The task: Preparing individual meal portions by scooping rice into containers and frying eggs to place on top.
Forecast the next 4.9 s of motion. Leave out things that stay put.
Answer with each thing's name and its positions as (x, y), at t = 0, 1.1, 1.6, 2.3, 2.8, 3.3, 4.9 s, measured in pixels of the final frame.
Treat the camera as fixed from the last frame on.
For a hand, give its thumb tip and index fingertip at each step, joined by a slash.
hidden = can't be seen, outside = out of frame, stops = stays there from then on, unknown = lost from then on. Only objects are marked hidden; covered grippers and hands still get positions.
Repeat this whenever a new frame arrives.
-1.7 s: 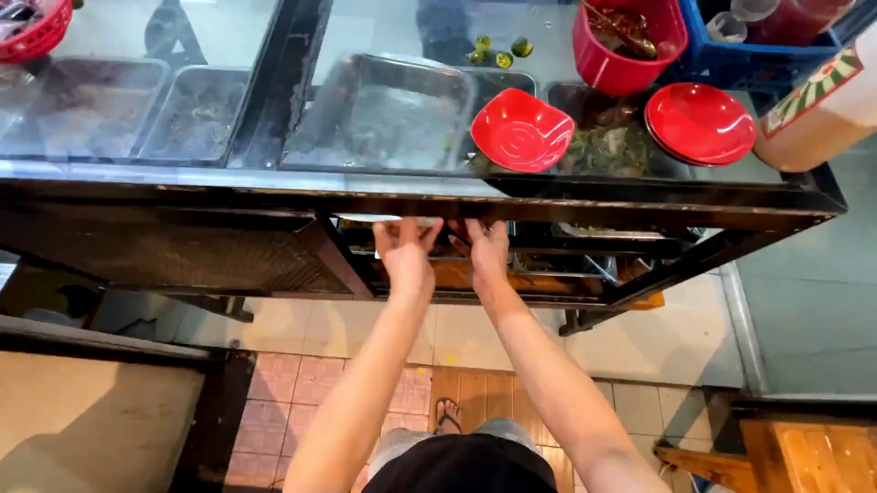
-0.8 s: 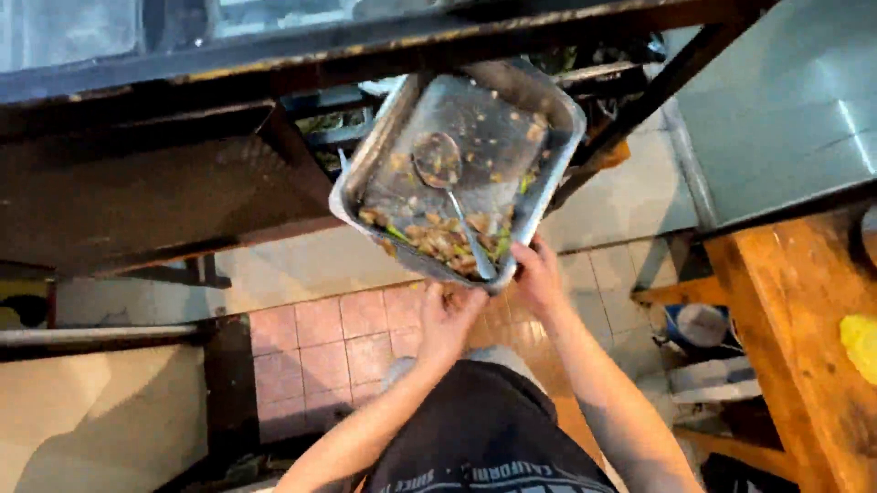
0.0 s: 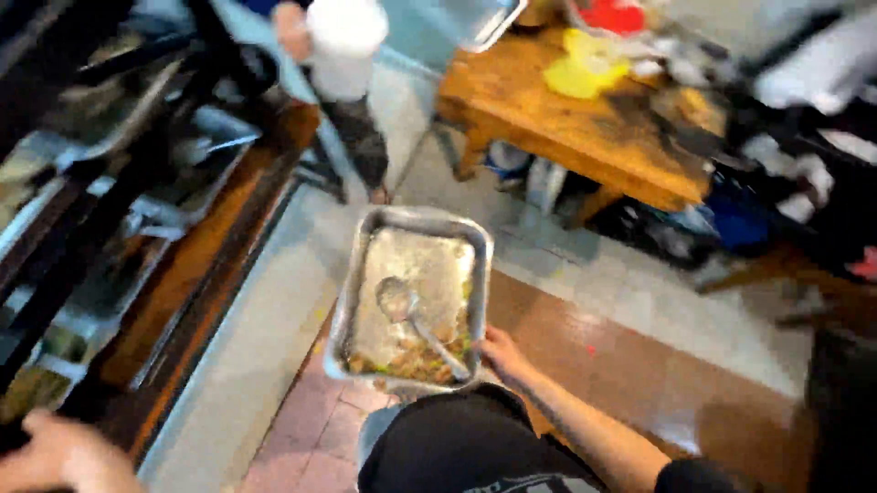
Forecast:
metal food tray with spoon: (411, 299) (362, 323) (432, 209) (512, 132) (508, 123) (508, 136) (558, 88)
dark sliding cabinet door: hidden (97, 225) (162, 155) hidden hidden hidden hidden
yellow plastic bag: (586, 66) (586, 66) (586, 66) (586, 66) (586, 66) (572, 58) (563, 32)
left hand: (27, 417)/outside (272, 128)/(219, 105) (260, 156)/(249, 153) (393, 244)/(386, 245) (482, 155)/(472, 159) (493, 164)/(488, 169) (587, 209)/(578, 205)
right hand: (471, 348)/(460, 333) (416, 355)/(407, 338) (436, 265)/(440, 251) (473, 142)/(469, 147) (587, 77)/(614, 88) (585, 34)/(582, 46) outside

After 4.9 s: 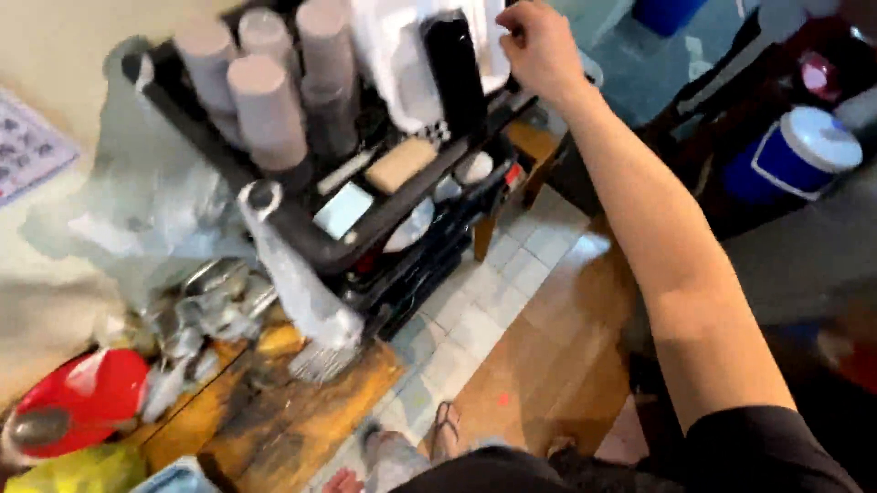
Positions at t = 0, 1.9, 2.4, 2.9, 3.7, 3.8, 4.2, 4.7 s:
white foam clamshell container: (425, 55) (449, 47) outside (631, 107) (758, 95) (769, 85) (766, 71) (757, 65)
white cooler lid with blue knob: (822, 138) (822, 138) (822, 138) (822, 138) (822, 138) (822, 138) (822, 138) (848, 140)
right hand: (510, 37)/(501, 22) outside (614, 7)/(604, 9) (672, 116)/(668, 117) (786, 106)/(782, 114) (791, 98)/(791, 105) (817, 114)/(835, 120) (858, 153)/(871, 157)

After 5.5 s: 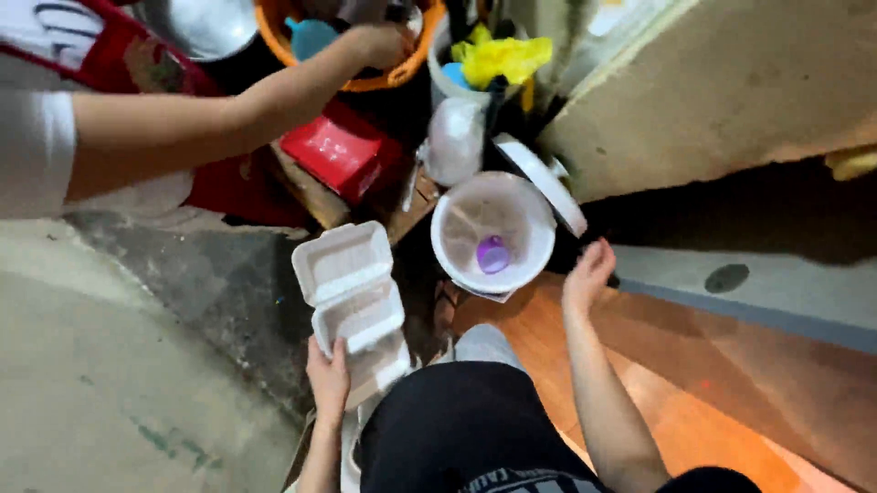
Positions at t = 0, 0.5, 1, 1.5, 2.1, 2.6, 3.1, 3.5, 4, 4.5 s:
white foam clamshell container: (354, 312) (307, 328) (300, 320) (344, 248) (365, 233) stops
purple measuring cup: (492, 255) (492, 255) (492, 255) (492, 255) (500, 258) (476, 244) (484, 231) (481, 239) (478, 221) (467, 257)
red rectangular plastic container: (340, 151) (340, 151) (321, 148) (307, 122) stops
left hand: (338, 341)/(335, 343) (296, 357)/(292, 359) (274, 353)/(261, 334) (340, 275)/(333, 271) (362, 251)/(345, 262) (360, 287)/(340, 294) (467, 292)/(461, 268) (465, 293)/(458, 281) stops
right hand: (597, 248)/(602, 242) (410, 215)/(416, 211) (352, 159)/(377, 156) (470, 262)/(471, 257) (504, 250)/(510, 254) (487, 244)/(481, 234) (487, 229)/(492, 228) (476, 247)/(480, 251) (481, 248)/(487, 237) (477, 270)/(482, 269)

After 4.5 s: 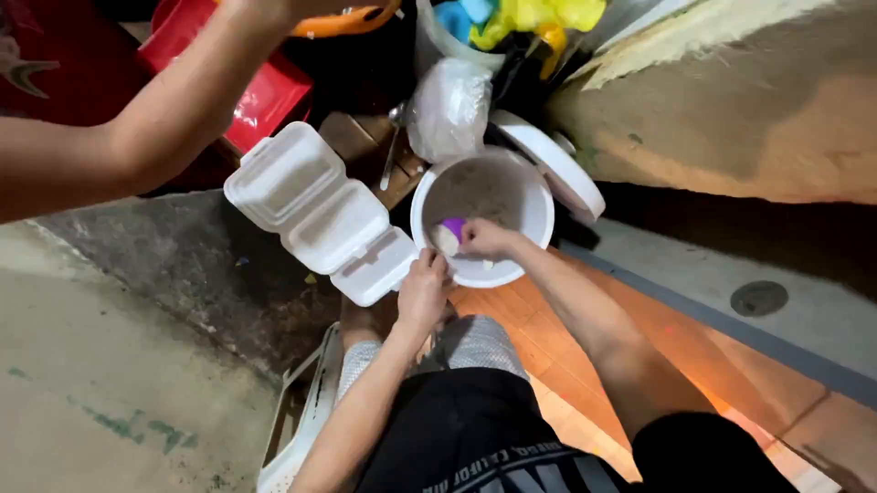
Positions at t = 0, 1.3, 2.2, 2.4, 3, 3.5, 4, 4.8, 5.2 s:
white foam clamshell container: (329, 222) (329, 222) (329, 222) (329, 222) (329, 222) (329, 222) (329, 222) (335, 237) (306, 252)
white cooler lid with blue knob: (551, 163) (546, 183) (530, 155) stops
purple measuring cup: (449, 236) (444, 238) (447, 237) (448, 232) (463, 235) (466, 243) (454, 232) (425, 232) (438, 220)
white rice paddle: (488, 262) (488, 262) (466, 244) (513, 219) (487, 239) (487, 246) (497, 235) hidden hidden
left hand: (452, 289)/(441, 277) (440, 267)/(440, 284) (439, 267)/(438, 284) (440, 256)/(438, 268) (456, 258)/(449, 264) (470, 259)/(461, 265) (450, 255)/(453, 270) (314, 258)/(302, 260) (315, 276)/(299, 283)
right hand: (460, 252)/(466, 250) (562, 208)/(574, 192) (472, 252)/(479, 246) (525, 248)/(520, 230) (507, 269)/(499, 254) (500, 269)/(494, 251) (486, 258)/(488, 242) (446, 248)/(445, 264) (458, 236)/(457, 253)

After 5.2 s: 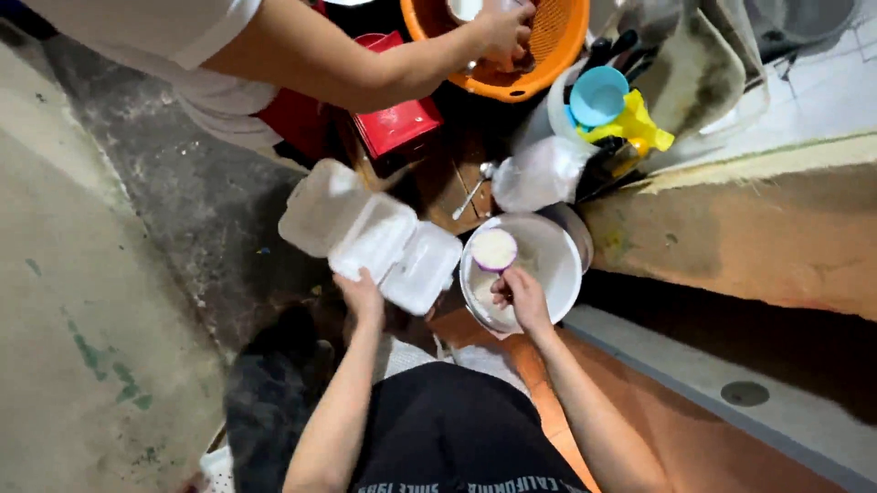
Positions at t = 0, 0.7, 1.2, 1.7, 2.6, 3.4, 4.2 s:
white foam clamshell container: (373, 240) (398, 206) (396, 206) (402, 188) stops
purple measuring cup: (493, 251) (414, 208) (404, 196) (523, 273) (485, 286) (478, 263) (479, 276)
left hand: (364, 266)/(345, 267) (394, 241)/(382, 239) (392, 246)/(385, 237) (381, 243)/(363, 240) (381, 233)/(362, 227) (476, 291)/(458, 269) (477, 293)/(459, 270)
right hand: (506, 269)/(499, 283) (425, 222)/(434, 228) (420, 230)/(426, 223) (520, 290)/(523, 296) (488, 304)/(490, 302) (491, 285)/(491, 280) (480, 293)/(483, 298)

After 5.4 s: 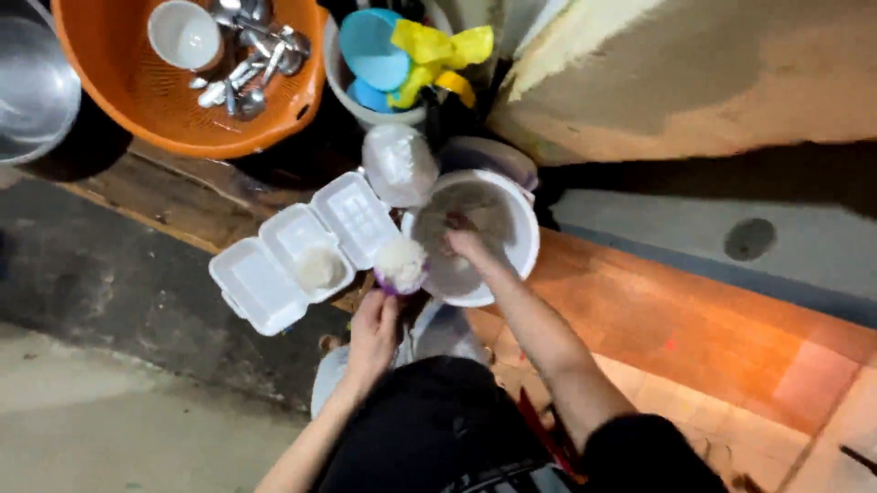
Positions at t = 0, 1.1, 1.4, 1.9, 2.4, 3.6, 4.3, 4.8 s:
white foam clamshell container: (304, 252) (304, 252) (304, 252) (304, 252) (304, 252) (304, 252) (292, 250) (275, 233)
purple measuring cup: (400, 266) (448, 254) (453, 257) (448, 253) (431, 256) (373, 216) (477, 241) (457, 279)
white rice paddle: hidden (458, 256) (461, 253) (464, 258) (490, 233) hidden hidden hidden
left hand: (392, 297)/(399, 311) (446, 274)/(448, 282) (449, 274)/(452, 288) (450, 288)/(447, 281) (434, 280)/(441, 293) (371, 283)/(373, 282) (335, 260)/(347, 262) (306, 259)/(306, 258)
right hand: (444, 223)/(448, 220) (482, 289)/(471, 268) (491, 283)/(480, 263) (498, 282)/(488, 266) (510, 266)/(507, 243) (387, 252)/(398, 241) (489, 264)/(494, 259) (476, 277)/(475, 268)

